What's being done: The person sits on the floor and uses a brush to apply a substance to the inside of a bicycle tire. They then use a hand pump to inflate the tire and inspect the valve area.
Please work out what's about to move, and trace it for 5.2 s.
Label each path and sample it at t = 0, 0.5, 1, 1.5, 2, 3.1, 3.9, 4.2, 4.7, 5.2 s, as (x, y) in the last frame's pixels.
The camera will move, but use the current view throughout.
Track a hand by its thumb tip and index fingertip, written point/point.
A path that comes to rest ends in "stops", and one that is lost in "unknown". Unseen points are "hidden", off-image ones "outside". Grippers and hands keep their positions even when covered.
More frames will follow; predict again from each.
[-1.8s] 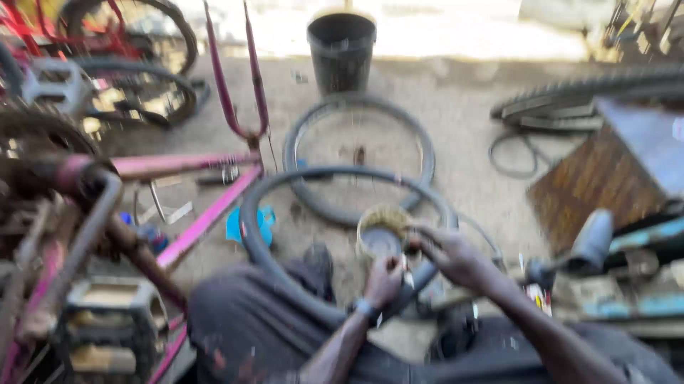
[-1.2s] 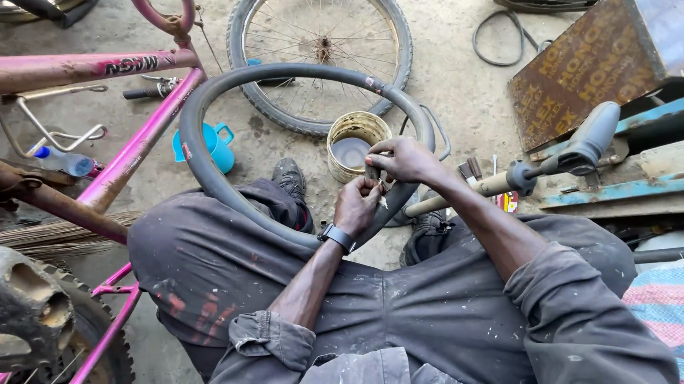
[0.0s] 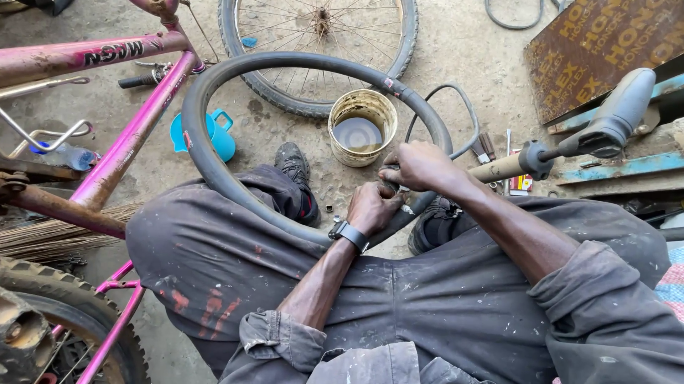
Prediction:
black bicycle inner tube: (415, 205) (414, 210) (416, 208) (430, 194) (423, 189) (430, 187) (432, 170) (414, 182) (437, 166) (546, 85)
floor pump with hose: (498, 169) (498, 169) (498, 169) (498, 169) (498, 169) (498, 169) (498, 169) (498, 169) (502, 201) (529, 177)
small white strip of rag: (407, 209) (407, 212) (414, 208) (409, 201) (402, 187) hidden (421, 163) (415, 159) (430, 153) (529, 71)
left hand: (401, 198)/(397, 208) (401, 199)/(395, 206) (406, 197)/(394, 170) (405, 191)/(391, 163) (408, 174)/(398, 163) (424, 178)/(406, 150) (416, 204)/(392, 170) (406, 190)/(379, 183) (422, 193)/(394, 175) (537, 101)/(489, 110)
right hand: (385, 172)/(388, 168) (386, 180)/(402, 175) (391, 180)/(408, 173) (427, 196)/(441, 223) (423, 176)/(413, 185) (423, 176)/(416, 182) (415, 171)/(406, 176) (435, 192)/(417, 199) (599, 191)/(634, 146) (659, 217)/(613, 181)

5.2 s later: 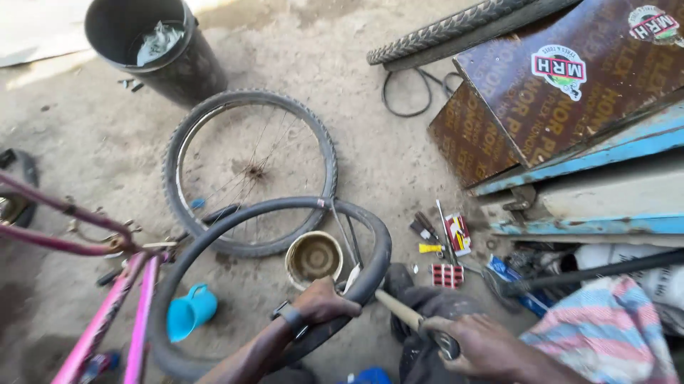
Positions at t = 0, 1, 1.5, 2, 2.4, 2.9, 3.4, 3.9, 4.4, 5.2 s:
black bicycle inner tube: (366, 284) (378, 264) (377, 265) (384, 264) (383, 250) (381, 245) (386, 242) (390, 250) (385, 264) (331, 244)
floor pump with hose: (404, 313) (421, 275) (412, 292) (412, 299) (416, 279) (411, 272) (405, 279) (416, 266) (417, 304) (400, 323)
small white strip of rag: (352, 277) (358, 261) (359, 260) (365, 259) (363, 247) (365, 241) (368, 238) (371, 246) (367, 256) (310, 241)
left hand: (355, 313)/(337, 311) (367, 293)/(346, 283) (373, 288)/(356, 287) (381, 289)/(358, 293) (378, 282)/(361, 285) (378, 276)/(359, 281) (379, 272)/(356, 274) (378, 285)/(360, 288) (377, 292)/(355, 286) (315, 272)/(298, 261)
right hand: (459, 370)/(432, 339) (504, 352)/(499, 301) outside/(488, 338) (436, 324)/(443, 285) (487, 354)/(485, 299) outside/(485, 315) (423, 305)/(421, 279) (477, 346)/(478, 301) (439, 348)/(438, 325) (325, 265)/(320, 260)

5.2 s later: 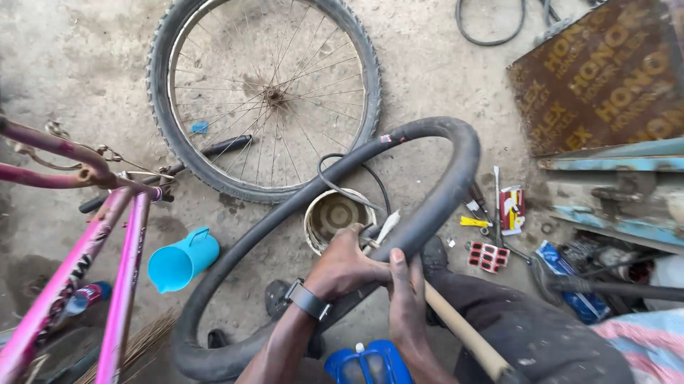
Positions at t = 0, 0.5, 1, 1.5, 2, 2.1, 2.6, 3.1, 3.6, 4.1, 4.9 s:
black bicycle inner tube: (411, 235) (408, 256) (393, 316) (385, 318) (383, 323) (381, 319) (395, 312) (395, 322) (397, 341) (423, 340) (392, 264)
small white strip of rag: (387, 226) (387, 300) outside outside outside outside outside outside outside outside (450, 381)
left hand: (396, 273)/(362, 242) (385, 301)/(366, 280) (363, 278)/(361, 281) (346, 273)/(346, 260) (352, 296)/(342, 266) (347, 288)/(342, 263) (362, 296)/(357, 286) (361, 313)/(354, 301) (372, 336)/(361, 313) outside/(395, 322) (387, 303)/(378, 258)
right hand: (401, 260)/(389, 246) (396, 268)/(382, 256) (396, 319)/(384, 307) (395, 332)/(379, 313) (392, 328)/(375, 305) (391, 319)/(373, 300) (397, 339)/(378, 300) (382, 295)/(377, 288) (404, 257)/(397, 255) (461, 216)/(442, 217) (419, 242)/(412, 236)

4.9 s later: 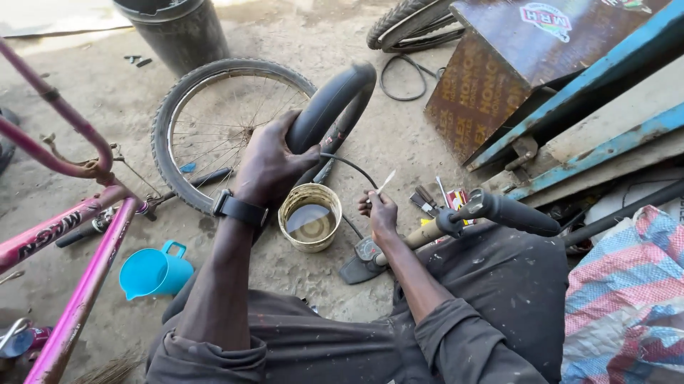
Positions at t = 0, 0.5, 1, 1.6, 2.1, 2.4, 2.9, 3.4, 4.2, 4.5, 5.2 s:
black bicycle inner tube: (321, 112) (326, 121) (304, 114) (278, 105) (276, 144) (260, 128) (244, 90) (274, 122) (323, 168) (333, 150) (343, 196)
small white strip of rag: (383, 185) (356, 201) (354, 173) hidden hidden hidden (349, 185) (363, 206) stops
left hand: (325, 151)/(312, 119) (327, 149)/(316, 125) (301, 157)/(290, 121) (275, 143)/(263, 115) (262, 183)/(266, 138) (252, 174)/(251, 133) (247, 135)/(221, 91) (264, 166)/(250, 123) (211, 194)/(199, 177) (252, 212)/(248, 248) (201, 168)/(186, 159)
right hand: (371, 192)/(365, 191) (363, 208)/(359, 210) (368, 172)/(388, 171) (314, 162)/(306, 156) (308, 148)/(304, 145) (317, 145)/(315, 144) (362, 191)/(366, 183) (356, 156)/(351, 158) (367, 44)/(347, 33) (391, 63)/(370, 46) (470, 72)/(434, 16)

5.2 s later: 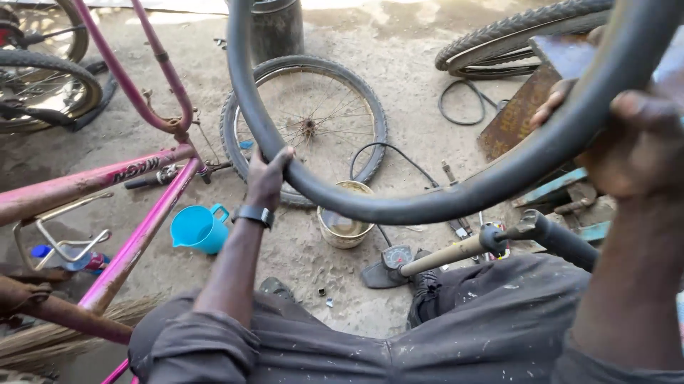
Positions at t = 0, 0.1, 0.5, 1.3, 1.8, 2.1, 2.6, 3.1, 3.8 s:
black bicycle inner tube: (427, 207) (407, 202) (387, 195) (358, 205) (358, 212) (356, 211) (352, 213) (371, 209) (368, 211)
left hand: (291, 153)/(276, 142) (286, 143)/(270, 124) (267, 155)/(260, 119) (326, 198)/(307, 183) (336, 201)/(319, 188) (337, 205)/(322, 195) (339, 210)/(324, 196) (339, 213)/(325, 199) (338, 217)/(323, 199)
right hand: (610, 116)/(579, 59) (607, 98)/(596, 45) (535, 142)/(531, 127) (413, 170)/(421, 148) (391, 182)/(398, 165) (391, 187)/(395, 169) (392, 186)/(398, 170) (393, 184)/(400, 167) (396, 177)/(405, 164)

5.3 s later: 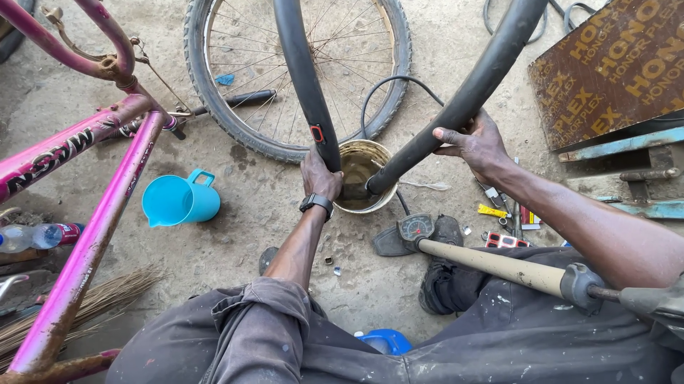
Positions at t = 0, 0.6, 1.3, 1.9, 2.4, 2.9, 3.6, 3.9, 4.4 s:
black bicycle inner tube: (376, 185) (364, 192) (372, 189) stops
left hand: (341, 177)/(314, 147) (340, 174)/(318, 144) (336, 173)/(316, 144) (344, 193)/(325, 171) (343, 192)/(324, 166) stops
right hand: (433, 132)/(451, 113) (464, 101)/(482, 81) (483, 89)/(502, 53) (428, 124)/(448, 103) stops

